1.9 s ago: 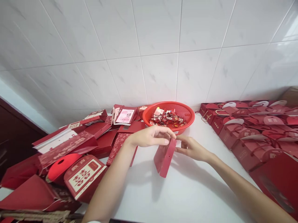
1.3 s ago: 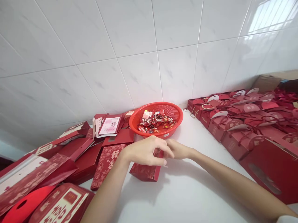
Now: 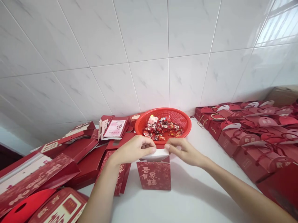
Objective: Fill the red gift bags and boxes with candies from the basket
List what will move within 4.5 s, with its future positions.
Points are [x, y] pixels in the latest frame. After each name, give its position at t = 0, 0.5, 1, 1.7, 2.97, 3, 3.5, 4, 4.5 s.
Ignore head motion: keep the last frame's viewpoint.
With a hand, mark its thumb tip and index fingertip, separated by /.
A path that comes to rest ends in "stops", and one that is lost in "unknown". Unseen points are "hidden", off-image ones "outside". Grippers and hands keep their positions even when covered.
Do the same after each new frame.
red floral gift box: [155, 172] [162, 173] stops
handful of red wrapped candies: hidden hidden [168, 119] [171, 119] [181, 116] [181, 116] [182, 116] [181, 115] [178, 117]
left hand: [157, 151]/[154, 156] [162, 136]/[161, 139] unknown
right hand: [165, 144]/[172, 152] [168, 120]/[169, 121] [171, 120]/[170, 121] [167, 116]/[171, 119] [176, 108]/[180, 111] [176, 108]/[180, 111] [179, 110]/[180, 110] [178, 111]/[179, 110] [175, 112]/[176, 111]

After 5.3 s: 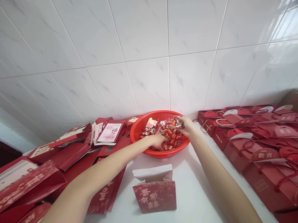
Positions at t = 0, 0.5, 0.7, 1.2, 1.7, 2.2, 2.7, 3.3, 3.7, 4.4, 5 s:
left hand: [162, 152]/[164, 148] [160, 129]/[162, 130] [158, 127]/[161, 128] [150, 152]/[155, 144] [153, 140]/[158, 136] [156, 139]/[155, 142] [161, 129]/[157, 133] [164, 119]/[166, 123] [155, 152]/[161, 141] [160, 148]/[165, 140] [161, 131]/[161, 132]
right hand: [176, 117]/[177, 116] [176, 117]/[177, 116] [176, 117]/[177, 116] [176, 117]/[176, 116] [176, 118]/[175, 117] [174, 118]/[174, 117] [172, 120]/[173, 118] [169, 122]/[172, 121] stops

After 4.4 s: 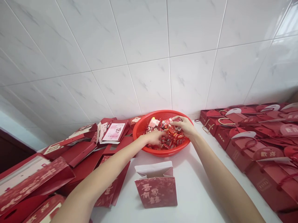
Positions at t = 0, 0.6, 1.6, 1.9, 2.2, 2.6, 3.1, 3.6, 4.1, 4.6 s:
handful of red wrapped candies: [176, 125] [176, 125] [176, 126] [176, 125] [175, 124] [178, 124] [177, 123] [176, 123] [172, 122] [160, 129]
left hand: [161, 147]/[167, 139] [162, 130]/[163, 131] [157, 147]/[163, 146] [159, 140]/[165, 141] [163, 136]/[165, 139] [163, 132]/[162, 136] [162, 130]/[162, 133] [165, 126]/[161, 132] [162, 117]/[161, 123] [152, 119]/[156, 114]
right hand: [168, 123]/[173, 120] [169, 122]/[172, 120] [169, 123]/[173, 121] [169, 123]/[173, 121] [171, 119]/[174, 120] [173, 115]/[174, 118] [173, 117]/[174, 118] [173, 117]/[176, 119] [170, 115]/[174, 117] [159, 120]/[164, 122]

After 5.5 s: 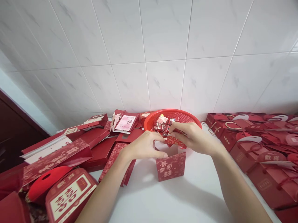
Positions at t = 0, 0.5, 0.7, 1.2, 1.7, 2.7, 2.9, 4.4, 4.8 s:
red floral gift box: [170, 164] [170, 164] [170, 164] [170, 163] [168, 161] [167, 161] [177, 152] hidden hidden
handful of red wrapped candies: [177, 134] [172, 138] [173, 134] hidden hidden hidden hidden hidden hidden
left hand: [167, 156]/[169, 149] [166, 157]/[170, 146] [165, 157]/[169, 145] [166, 155]/[169, 145] [159, 148]/[168, 147] [162, 149]/[158, 153] [167, 148]/[167, 133] outside outside
right hand: [173, 133]/[173, 139] [167, 134]/[169, 141] [166, 132]/[166, 139] [168, 132]/[166, 132] [179, 148]/[185, 150] [175, 151]/[181, 153] [189, 139]/[197, 146] [160, 145]/[160, 148] [112, 181]/[115, 180]

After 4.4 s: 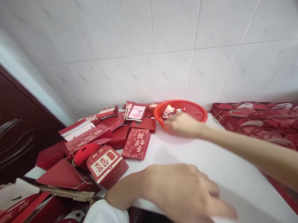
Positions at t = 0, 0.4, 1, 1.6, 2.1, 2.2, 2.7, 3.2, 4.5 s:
red floral gift box: [137, 143] [137, 143] [138, 140] [171, 134] [175, 140] stops
cream and pink packet with wrapped candies: [169, 110] [169, 110] [169, 110] [169, 110] [169, 110] [169, 110] [170, 108] [170, 107] [190, 105]
left hand: [214, 222]/[224, 217] outside [200, 206]/[206, 193] [169, 124]/[173, 123] [174, 125]/[172, 129] [176, 126]/[173, 130] [174, 107]/[175, 106] [176, 103]/[171, 105] [175, 111]/[173, 111]
right hand: [172, 126]/[172, 129] [132, 155]/[134, 155] [136, 154]/[136, 154] [176, 121]/[173, 125] [185, 121]/[179, 121] [188, 113]/[182, 112] [186, 106]/[183, 106] [187, 106]/[184, 105] [194, 101]/[193, 101]

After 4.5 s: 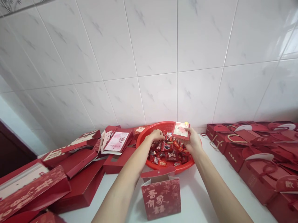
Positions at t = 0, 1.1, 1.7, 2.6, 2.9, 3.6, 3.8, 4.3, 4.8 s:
left hand: [166, 136]/[163, 137] [172, 133]/[175, 129] [168, 125]/[169, 125] [170, 132]/[166, 133] [164, 138]/[161, 139] [166, 138]/[165, 135] [168, 131]/[167, 128] [169, 128]/[167, 125] [168, 125]/[166, 123]
right hand: [184, 128]/[184, 127] [175, 131]/[177, 128] [177, 129]/[179, 127] [178, 129]/[180, 127] [178, 129]/[179, 127] [178, 130]/[179, 128] [177, 129]/[179, 127] [178, 128]/[179, 127] [176, 130]/[175, 128]

